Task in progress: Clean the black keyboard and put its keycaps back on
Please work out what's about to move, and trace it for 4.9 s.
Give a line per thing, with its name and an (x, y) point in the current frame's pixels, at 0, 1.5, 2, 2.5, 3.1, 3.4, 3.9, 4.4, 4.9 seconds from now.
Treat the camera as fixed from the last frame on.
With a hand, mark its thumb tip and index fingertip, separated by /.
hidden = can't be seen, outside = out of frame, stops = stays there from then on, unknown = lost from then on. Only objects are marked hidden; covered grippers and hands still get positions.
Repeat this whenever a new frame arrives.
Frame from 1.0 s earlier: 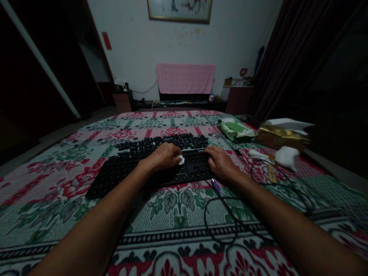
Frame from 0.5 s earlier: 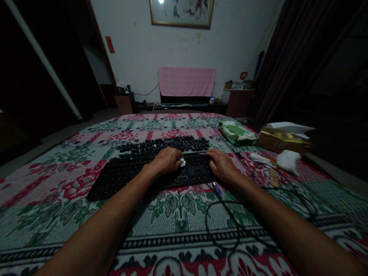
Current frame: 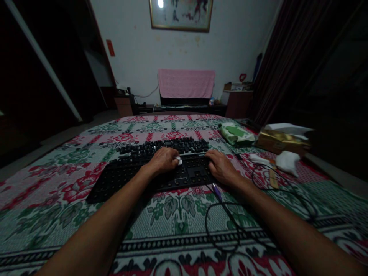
small white wipe: (179, 161) (178, 159) (171, 160) (170, 160) (173, 159) (169, 160) (175, 166) (179, 166) (180, 170)
left hand: (177, 160)/(178, 159) (172, 157)/(177, 157) (167, 158)/(169, 158) (167, 159)/(169, 159) (170, 158)/(172, 159) (164, 159)/(167, 160) (172, 163)/(174, 165) (173, 165)/(178, 164) (175, 168)/(178, 170)
right hand: (211, 162)/(203, 157) (211, 162)/(203, 157) (211, 162)/(203, 157) (195, 161)/(191, 157) (194, 162)/(188, 156) stops

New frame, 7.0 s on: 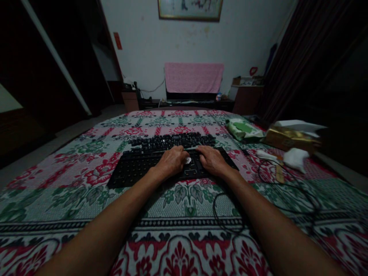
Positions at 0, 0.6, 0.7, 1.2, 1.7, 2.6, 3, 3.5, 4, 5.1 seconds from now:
small white wipe: (188, 160) (189, 167) (190, 167) (187, 167) (191, 171) (192, 173) (185, 169) (177, 170) (177, 166) (183, 158)
left hand: (183, 159)/(186, 159) (186, 164)/(189, 165) (187, 165)/(189, 166) (182, 164)/(186, 165) (188, 167)/(188, 170) (188, 171)/(190, 172) (180, 167)/(182, 170) (174, 168)/(175, 169) (175, 164)/(176, 166) (177, 156)/(180, 156)
right hand: (202, 156)/(195, 150) (202, 156)/(195, 150) (202, 156)/(195, 149) (201, 156)/(195, 150) (202, 156)/(195, 150) (203, 156)/(196, 150) (202, 156)/(195, 150) (194, 158)/(191, 152) stops

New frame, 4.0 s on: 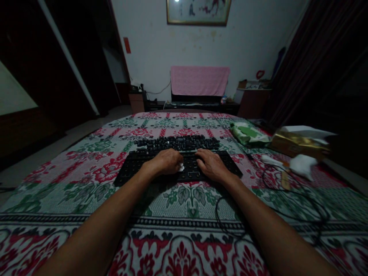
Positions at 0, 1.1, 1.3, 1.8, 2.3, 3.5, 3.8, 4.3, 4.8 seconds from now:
small white wipe: (181, 168) (187, 160) (182, 159) (184, 157) (181, 155) (191, 154) (181, 155) (176, 155) (178, 154)
left hand: (179, 166)/(180, 167) (181, 158)/(184, 158) (178, 158)/(181, 159) (180, 155)/(183, 155) (177, 154)/(181, 154) (187, 153)/(190, 153) (177, 153)/(181, 154) (172, 154)/(176, 153) (172, 153)/(177, 153)

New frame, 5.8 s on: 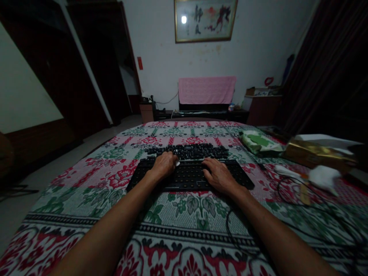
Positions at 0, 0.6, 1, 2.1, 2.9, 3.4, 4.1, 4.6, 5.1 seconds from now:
small white wipe: (178, 163) (180, 168) (180, 170) (182, 173) (182, 174) (181, 177) (179, 171) stops
left hand: (173, 162)/(176, 162) (175, 167)/(180, 167) (176, 169)/(180, 170) (177, 173)/(182, 173) (176, 173)/(181, 173) (176, 175)/(181, 175) (176, 171)/(179, 170) (176, 170)/(179, 168) (177, 169)/(179, 167)
right hand: (205, 170)/(202, 164) (205, 169)/(201, 164) (204, 170)/(201, 164) (205, 170)/(202, 164) (205, 170)/(201, 164) (205, 170)/(202, 164) (205, 170)/(201, 164) (189, 168)/(187, 167) (187, 167)/(186, 167)

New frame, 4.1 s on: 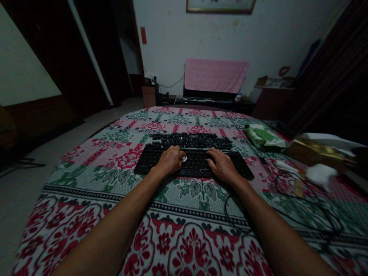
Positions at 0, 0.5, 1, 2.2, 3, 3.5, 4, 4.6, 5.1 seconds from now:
right hand: (209, 160)/(206, 153) (195, 157)/(192, 155) (192, 155)/(191, 155) (197, 154)/(195, 156) (199, 159)/(199, 164) (196, 173)/(201, 177) (197, 173)/(195, 176) (198, 168)/(195, 161) (198, 168)/(195, 161)

